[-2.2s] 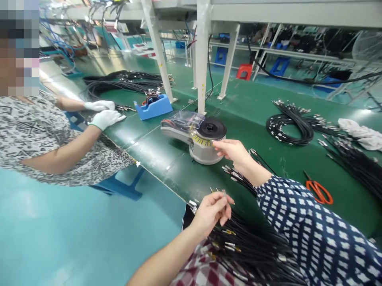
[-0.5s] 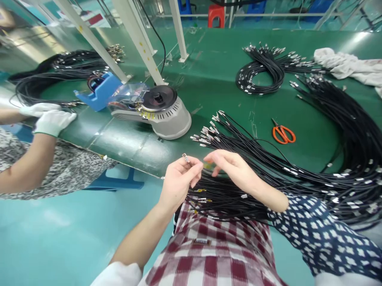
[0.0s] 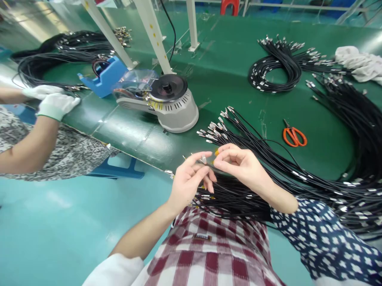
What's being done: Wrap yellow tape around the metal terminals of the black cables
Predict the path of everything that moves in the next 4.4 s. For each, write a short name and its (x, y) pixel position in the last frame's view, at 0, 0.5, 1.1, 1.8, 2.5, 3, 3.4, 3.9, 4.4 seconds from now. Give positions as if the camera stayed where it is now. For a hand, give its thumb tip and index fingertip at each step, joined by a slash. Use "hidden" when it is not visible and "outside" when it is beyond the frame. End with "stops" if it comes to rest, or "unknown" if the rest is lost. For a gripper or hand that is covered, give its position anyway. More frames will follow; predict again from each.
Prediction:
black cable with metal terminals: (205, 164) (210, 167) (210, 169) (207, 167) (209, 168) (211, 170) (211, 168) (210, 170) (194, 168)
piece of yellow tape: (214, 163) (211, 164) (210, 166) (207, 163) (208, 164) (210, 166) (210, 164) (209, 166) (192, 165)
left hand: (209, 166)/(209, 154) (212, 171)/(217, 155) (213, 172)/(216, 154) (212, 168)/(204, 168) (212, 169)/(207, 173) (218, 173)/(210, 171) (218, 173)/(212, 176) (215, 172)/(212, 176) (196, 167)/(200, 175)
right hand: (214, 163)/(216, 165) (211, 165)/(214, 168) (210, 164)/(213, 168) (215, 156)/(211, 162) (210, 164)/(211, 168) (212, 169)/(214, 171) (211, 167)/(213, 168) (218, 157)/(217, 160) (234, 153)/(240, 153)

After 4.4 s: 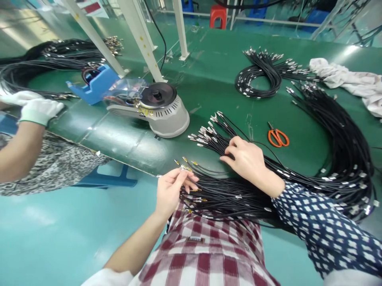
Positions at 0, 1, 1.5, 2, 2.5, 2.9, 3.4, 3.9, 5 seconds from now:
black cable with metal terminals: hidden (200, 166) (200, 170) (198, 166) (191, 170) (184, 169) (198, 172) (199, 173) (196, 171)
piece of yellow tape: (208, 152) (214, 152) (200, 158) (208, 158) (208, 175) (205, 174) (201, 171) (199, 171) (196, 168)
left hand: (186, 170)/(191, 177) (202, 170)/(208, 174) (205, 173)/(208, 180) (202, 170)/(205, 176) (206, 174)/(203, 173) (201, 168)/(198, 171) (200, 176)/(204, 161) (202, 176)/(207, 157) (201, 172)/(196, 178)
right hand: (223, 155)/(229, 154) (215, 163)/(213, 162) (200, 168)/(202, 171) (214, 152)/(214, 163) (210, 163)/(212, 170) (203, 168)/(202, 170) (202, 173)/(204, 174) (199, 172)/(202, 175) (203, 163)/(198, 166)

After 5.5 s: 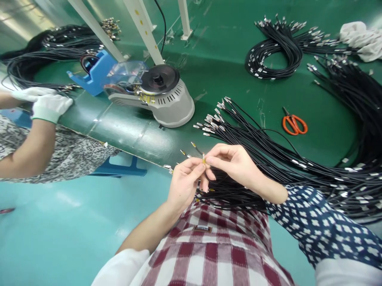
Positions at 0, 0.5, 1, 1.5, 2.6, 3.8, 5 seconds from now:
black cable with metal terminals: (205, 163) (204, 163) (208, 166) (206, 162) (207, 163) (189, 160) hidden
piece of yellow tape: (204, 160) (203, 160) (208, 164) (205, 159) (206, 161) (188, 157) hidden
left hand: (207, 163)/(207, 167) (209, 163)/(206, 169) (212, 168)/(212, 171) (209, 163)/(205, 163) (209, 162)/(209, 166) (184, 158)/(185, 162) (211, 170)/(211, 174)
right hand: (205, 159)/(208, 163) (204, 159)/(207, 162) (209, 162)/(211, 165) (206, 157)/(208, 161) (206, 160)/(205, 158) (219, 154)/(221, 154) (224, 139)/(225, 141)

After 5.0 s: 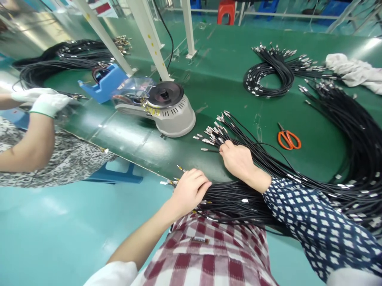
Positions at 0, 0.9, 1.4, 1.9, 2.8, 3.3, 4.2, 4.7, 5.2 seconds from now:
orange-handled scissors: (287, 138) (293, 134) (229, 178) (229, 179) (231, 181) (231, 180) (232, 181) (233, 182) (262, 154)
black cable with metal terminals: (217, 152) (212, 168) (208, 164) (207, 165) (209, 167) (208, 167) (209, 169) (210, 169) (213, 170)
left hand: (210, 181)/(209, 185) (204, 157)/(205, 159) (205, 160)/(206, 161) (206, 161)/(206, 161) (208, 163)/(208, 164) (208, 164)/(208, 165) (208, 165)/(208, 164) (209, 164)/(208, 165) (207, 162)/(206, 161)
right hand: (223, 151)/(223, 152) (291, 135)/(291, 141) (220, 189)/(239, 182) (220, 185)/(234, 180) (219, 186)/(239, 186) (220, 189)/(236, 188) (223, 187)/(240, 186) (222, 189)/(240, 188) (249, 153)/(255, 157)

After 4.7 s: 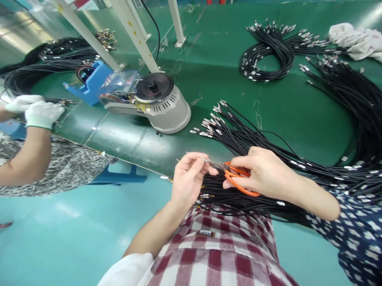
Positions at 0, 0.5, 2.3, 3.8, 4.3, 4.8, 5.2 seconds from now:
orange-handled scissors: (233, 174) (263, 142) (288, 119) stops
piece of yellow tape: hidden hidden hidden (145, 105) (208, 159) (227, 165) (224, 163)
left hand: (206, 158)/(206, 158) (204, 155)/(204, 155) (203, 157)/(202, 157) (201, 158)/(203, 158) (206, 159)/(207, 164) (221, 163)/(218, 163) (224, 164)/(221, 166)
right hand: (223, 182)/(241, 179) (248, 142)/(255, 146) unknown

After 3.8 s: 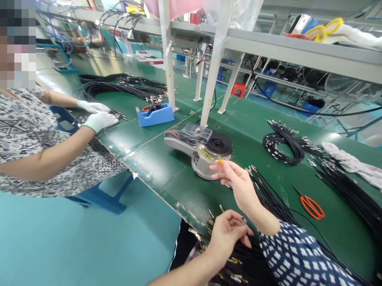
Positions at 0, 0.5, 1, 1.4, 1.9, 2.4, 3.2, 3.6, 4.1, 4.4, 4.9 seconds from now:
black cable with metal terminals: (245, 224) (255, 232) (257, 230) (257, 235) (253, 230) (262, 230) (262, 231) (262, 232) (260, 227) stops
piece of yellow tape: (220, 162) (274, 235) (282, 245) (279, 242) (276, 237) (272, 233) (266, 233) (264, 232) (261, 228) (259, 226) (264, 227)
left hand: (251, 226)/(243, 223) (260, 231)/(256, 235) (274, 241)/(267, 238) (276, 243)/(269, 242) (272, 235)/(263, 236) (271, 240)/(263, 231) (270, 242)/(262, 217) (272, 243)/(263, 218) (264, 223)/(263, 218) (275, 240)/(259, 217) (267, 234)/(257, 234)
right hand: (224, 162)/(216, 164) (275, 212)/(273, 240) (278, 228)/(281, 251) (279, 233)/(279, 252) (276, 234)/(266, 235) (276, 236)/(273, 238) (269, 233)/(269, 238) (266, 231)/(266, 237) (263, 226)/(264, 239) (263, 229)/(260, 233) (270, 225)/(261, 228)

